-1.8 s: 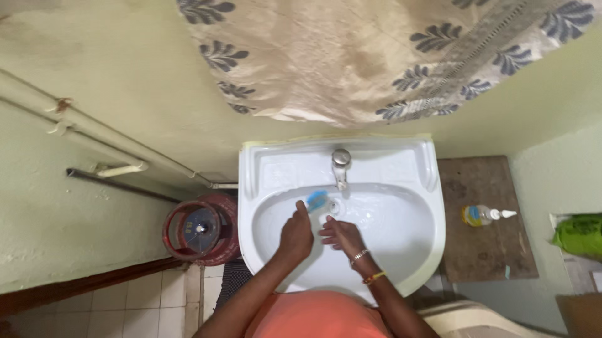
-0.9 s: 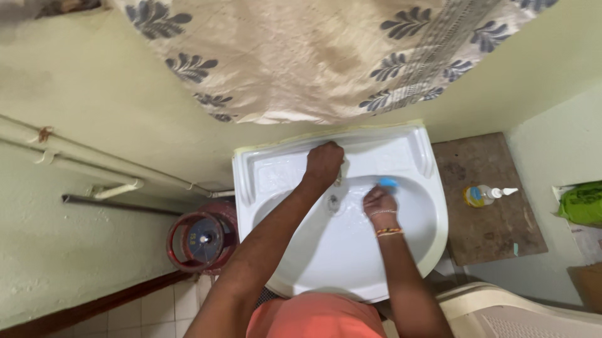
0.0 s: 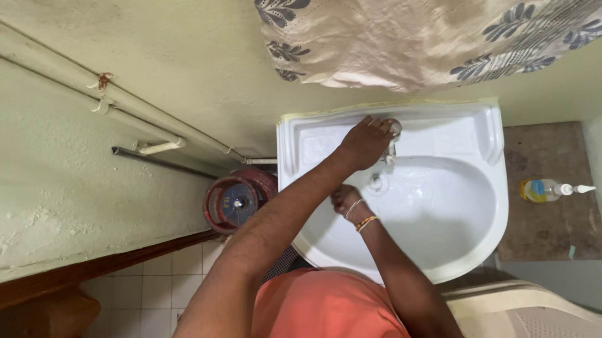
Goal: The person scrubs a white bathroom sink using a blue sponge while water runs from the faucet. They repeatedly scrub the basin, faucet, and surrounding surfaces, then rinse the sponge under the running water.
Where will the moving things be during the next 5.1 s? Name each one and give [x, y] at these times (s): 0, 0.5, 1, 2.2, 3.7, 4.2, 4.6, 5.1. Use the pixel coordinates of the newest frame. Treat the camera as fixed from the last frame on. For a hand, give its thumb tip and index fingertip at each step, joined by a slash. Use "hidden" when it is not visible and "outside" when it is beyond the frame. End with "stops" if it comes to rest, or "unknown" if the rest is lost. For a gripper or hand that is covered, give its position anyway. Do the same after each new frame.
blue scrub brush: hidden hidden hidden [369, 182] [463, 171] [394, 166] [319, 170] [337, 179]
left hand: [377, 145]/[388, 131] [378, 147]/[390, 131] [378, 147]/[389, 130] [372, 150]/[384, 130] [378, 143]/[393, 125] [389, 135]/[390, 131] [380, 143]/[387, 130] [378, 145]/[387, 127]
right hand: [334, 189]/[334, 190] [337, 196]/[337, 197] [438, 236]/[444, 242] [376, 188]/[377, 191] [460, 174]/[465, 177] [392, 175]/[395, 178] [327, 179]/[331, 183] [348, 179]/[352, 183]

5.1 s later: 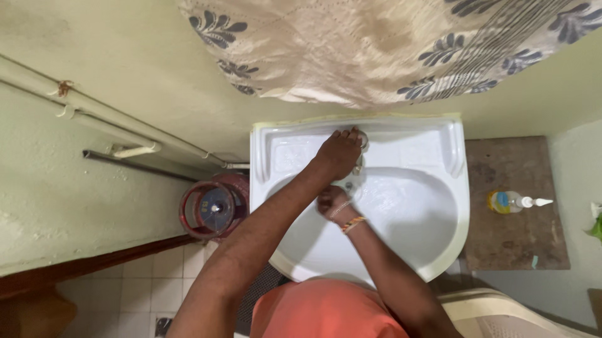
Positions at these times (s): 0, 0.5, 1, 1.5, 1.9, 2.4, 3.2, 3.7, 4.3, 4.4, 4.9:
blue scrub brush: [312, 186] [329, 194] [383, 196] [349, 194] hidden hidden [431, 180] [406, 167] [391, 166] [374, 157] [375, 151]
left hand: [348, 155]/[357, 137] [350, 157]/[358, 136] [349, 157]/[355, 137] [350, 160]/[356, 139] [349, 155]/[353, 138] [353, 154]/[359, 133] [350, 153]/[360, 131] [351, 154]/[363, 132] [367, 143]/[365, 141] [362, 145]/[362, 138] [347, 151]/[363, 133]
right hand: [323, 186]/[328, 189] [328, 200]/[328, 204] [388, 204]/[391, 210] [359, 200]/[361, 204] [292, 223]/[293, 216] [409, 230]/[417, 236] [432, 187]/[432, 190] [404, 174]/[408, 180] [392, 182]/[396, 181] [382, 167]/[384, 168] [381, 162]/[383, 170]

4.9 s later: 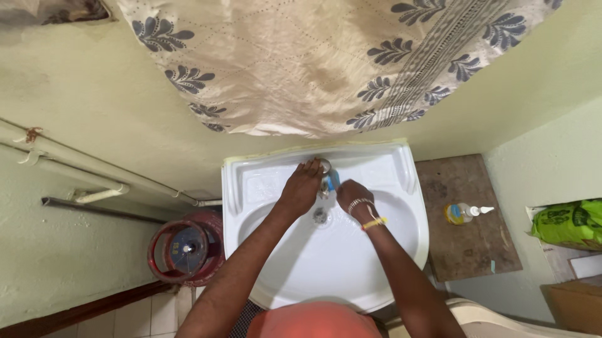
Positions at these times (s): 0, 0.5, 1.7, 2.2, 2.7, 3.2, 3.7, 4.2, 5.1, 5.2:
blue scrub brush: [333, 180] [337, 161] [358, 178] [343, 176] [368, 192] [339, 215] [287, 195] [304, 170] [246, 181] [250, 186]
left hand: [307, 183]/[319, 165] [309, 183]/[317, 164] [313, 184]/[317, 164] [312, 186]/[316, 164] [315, 187]/[317, 166] [323, 228]/[321, 234] [287, 209]/[289, 218] [297, 188]/[298, 186] [240, 193]/[240, 194] [250, 203]/[251, 206]
right hand: [339, 190]/[343, 197] [355, 170]/[353, 161] [364, 190]/[365, 194] [352, 186]/[353, 188] [377, 208]/[378, 207] [349, 238]/[355, 219] [316, 218]/[322, 194] [320, 189]/[315, 171] stops

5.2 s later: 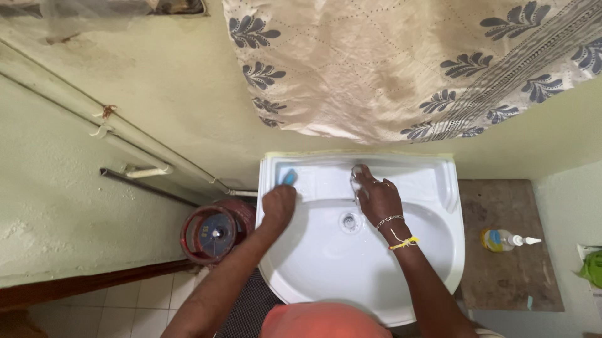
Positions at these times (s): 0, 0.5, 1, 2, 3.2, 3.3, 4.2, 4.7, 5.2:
blue scrub brush: [289, 179] [312, 188] [331, 177] [373, 197] [341, 220] [364, 218] [372, 212] [377, 209] [353, 213]
left hand: [286, 196]/[286, 199] [305, 198]/[305, 201] [326, 194]/[328, 196] [347, 190]/[362, 176] [355, 184]/[361, 177] [354, 185]/[362, 178] [354, 191]/[363, 177] stops
right hand: [361, 195]/[357, 178] [361, 194]/[358, 176] [364, 192]/[356, 177] [383, 206]/[383, 211] [356, 233]/[356, 233] [369, 233]/[369, 235] [322, 217]/[319, 218] [363, 212]/[363, 214] [346, 217]/[344, 219]

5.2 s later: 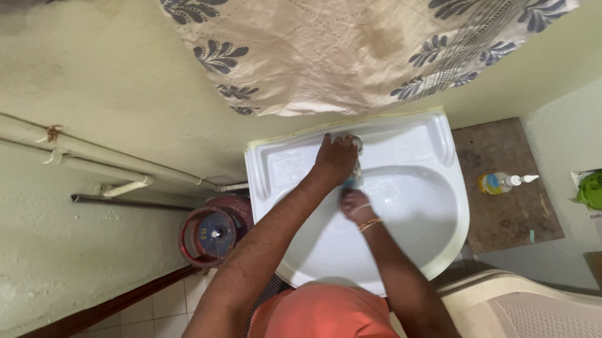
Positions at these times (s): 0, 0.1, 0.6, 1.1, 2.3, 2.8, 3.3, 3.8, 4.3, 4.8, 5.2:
blue scrub brush: [349, 184] [385, 178] [357, 191] [329, 204] hidden [325, 223] [341, 199] [362, 224] [424, 176] [412, 174] [401, 172]
right hand: [343, 190]/[341, 192] [369, 179]/[369, 182] [306, 205]/[310, 206] [325, 210]/[324, 211] [399, 237]/[405, 241] [333, 227]/[334, 228] [349, 207]/[351, 210] [376, 223]/[377, 227] [422, 180]/[428, 184] [407, 179]/[411, 180] [391, 176]/[395, 181]

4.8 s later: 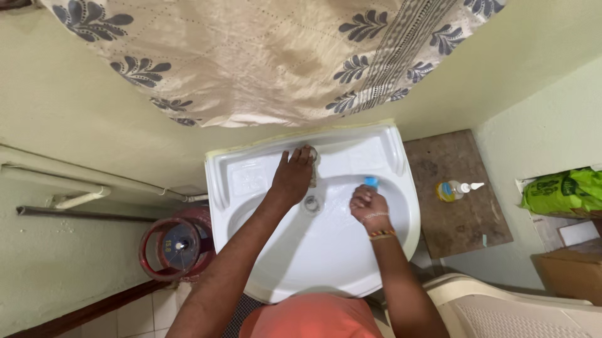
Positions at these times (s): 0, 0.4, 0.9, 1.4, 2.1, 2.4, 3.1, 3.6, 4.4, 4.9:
blue scrub brush: [370, 183] [360, 181] [332, 186] [321, 170] [341, 138] [357, 137] [352, 143] [356, 140] [343, 161] [318, 161]
right hand: [365, 188]/[369, 190] [351, 186]/[354, 190] [335, 196]/[334, 200] [327, 175]/[336, 182] [359, 145]/[357, 140] [372, 136]/[369, 135] [359, 150]/[362, 146] [368, 143]/[367, 138] [358, 168]/[358, 170] [322, 163]/[333, 171]

